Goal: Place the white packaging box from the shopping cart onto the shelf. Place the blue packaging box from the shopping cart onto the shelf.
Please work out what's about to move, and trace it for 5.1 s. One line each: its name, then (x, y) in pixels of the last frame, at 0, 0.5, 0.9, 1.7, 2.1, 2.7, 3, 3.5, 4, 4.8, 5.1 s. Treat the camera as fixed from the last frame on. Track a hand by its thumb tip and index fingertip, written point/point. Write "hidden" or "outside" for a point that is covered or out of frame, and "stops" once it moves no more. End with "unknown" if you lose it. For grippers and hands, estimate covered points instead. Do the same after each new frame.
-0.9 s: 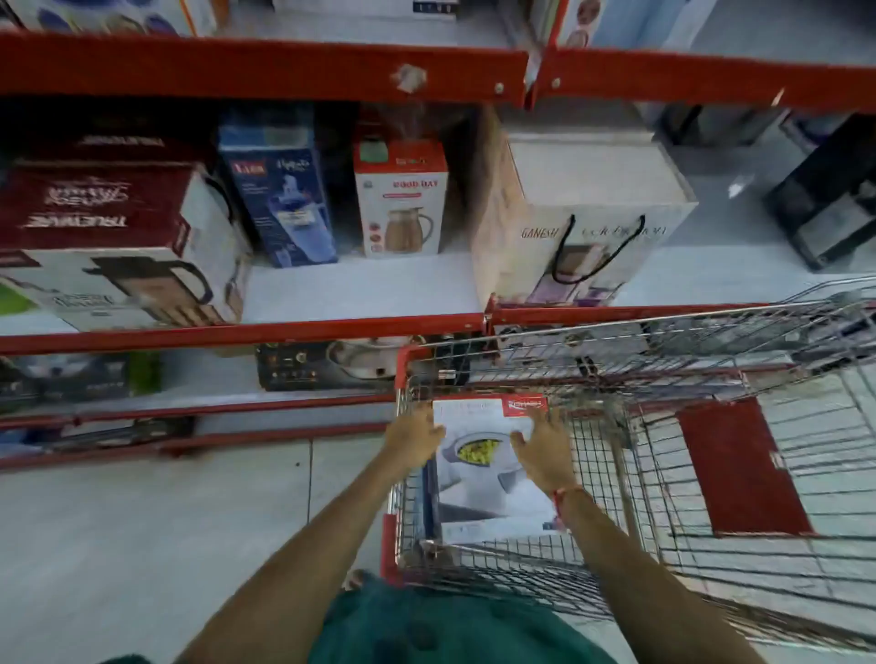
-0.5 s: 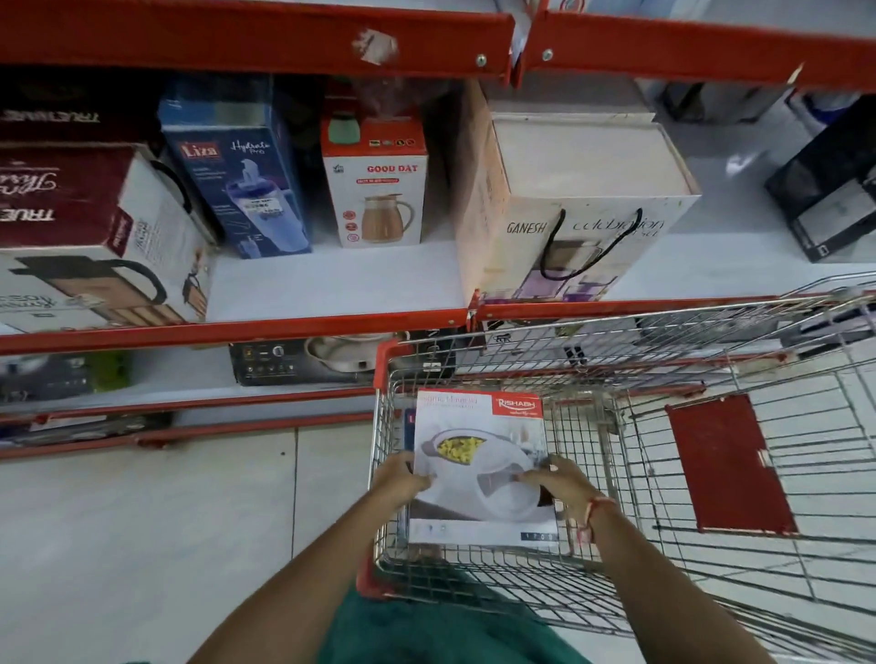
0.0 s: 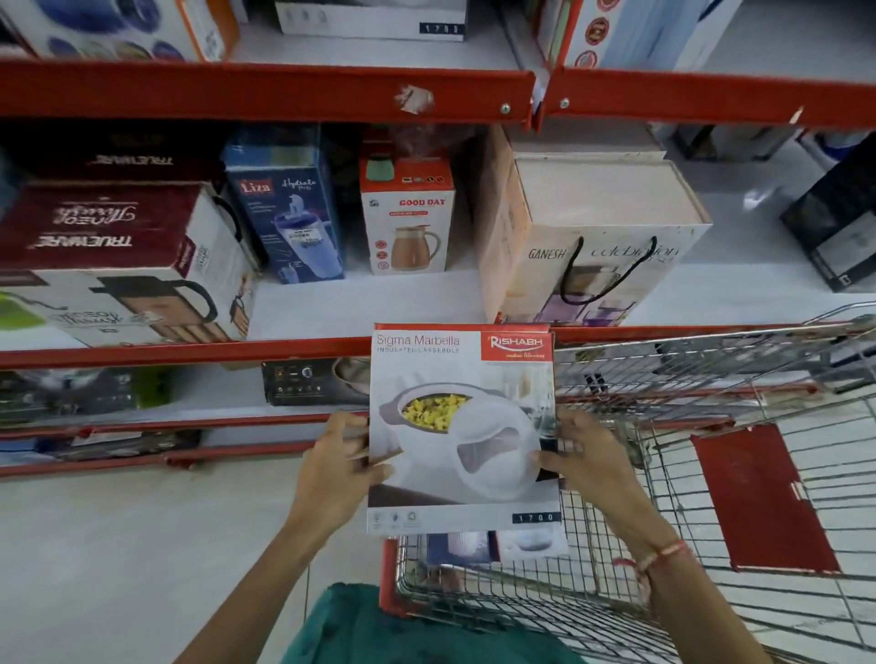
white Rishabh casserole box: (463, 429) (407, 232) outside outside outside outside stops
blue Liza tumbler box: (458, 549) (458, 549) (458, 549) (458, 549) (458, 549) (458, 549) (456, 481) (461, 492) (453, 446) (298, 254) (298, 261)
left hand: (396, 469)/(369, 429) (318, 318)/(281, 212) (241, 11)/outside (276, 20)/outside (288, 65)/outside (399, 305)/(400, 273) (451, 488)/(451, 468) (453, 517)/(436, 506) (431, 484)/(418, 462) (278, 313)/(254, 293) (281, 322)/(253, 300)
right hand: (531, 460)/(543, 423) (506, 286)/(544, 233) outside (455, 12)/outside (447, 60)/outside (477, 337)/(470, 314) (482, 508)/(479, 499) (479, 523)/(485, 497) (489, 484)/(497, 456) (326, 301)/(340, 283) (334, 308)/(344, 293)

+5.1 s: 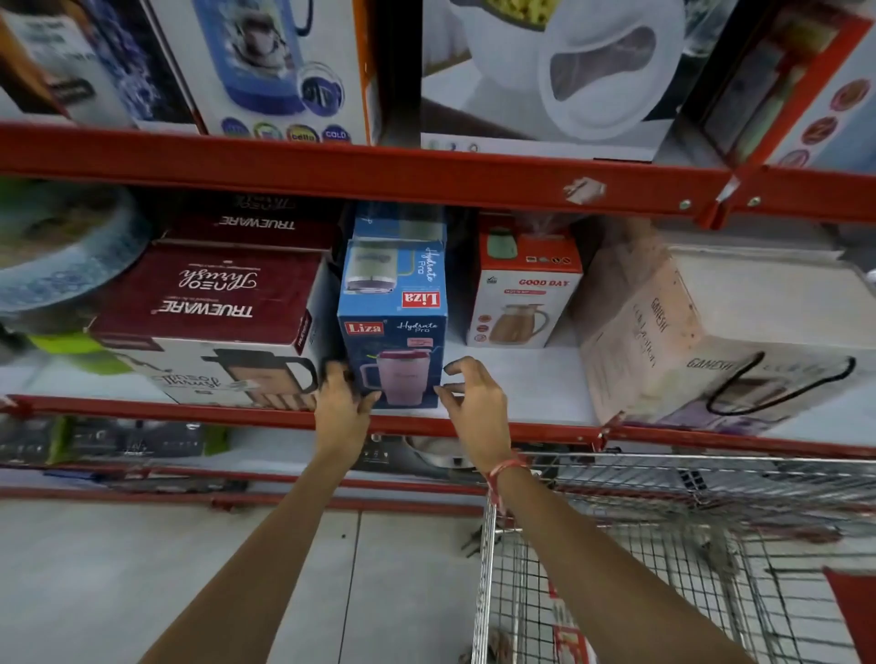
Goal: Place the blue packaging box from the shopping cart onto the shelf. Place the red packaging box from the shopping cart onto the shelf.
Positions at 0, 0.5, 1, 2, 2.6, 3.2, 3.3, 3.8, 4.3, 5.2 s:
blue Liza tumbler box: (394, 326) (370, 322) (370, 322) (370, 322) (370, 322) (391, 325) (394, 327) (399, 339) stops
red and white Good Day jug box: (569, 633) (569, 633) (628, 621) (614, 513) (544, 340) (540, 343) (540, 343) (540, 343) (543, 350) (584, 364)
left hand: (377, 397)/(350, 370) (529, 563)/(533, 537) (600, 645)/(593, 627) (532, 538)/(513, 500) (487, 386)/(466, 351) (402, 417)/(350, 357) (400, 417)/(355, 352) (391, 451)/(341, 384) (504, 433)/(471, 362) (441, 267)/(458, 227)
right hand: (437, 388)/(449, 372) (555, 563)/(556, 551) (635, 659)/(652, 625) (631, 539)/(657, 498) (563, 398)/(585, 377) (409, 437)/(456, 345) (401, 437)/(448, 342) (419, 446)/(450, 368) (553, 426)/(589, 364) (686, 242)/(691, 190)

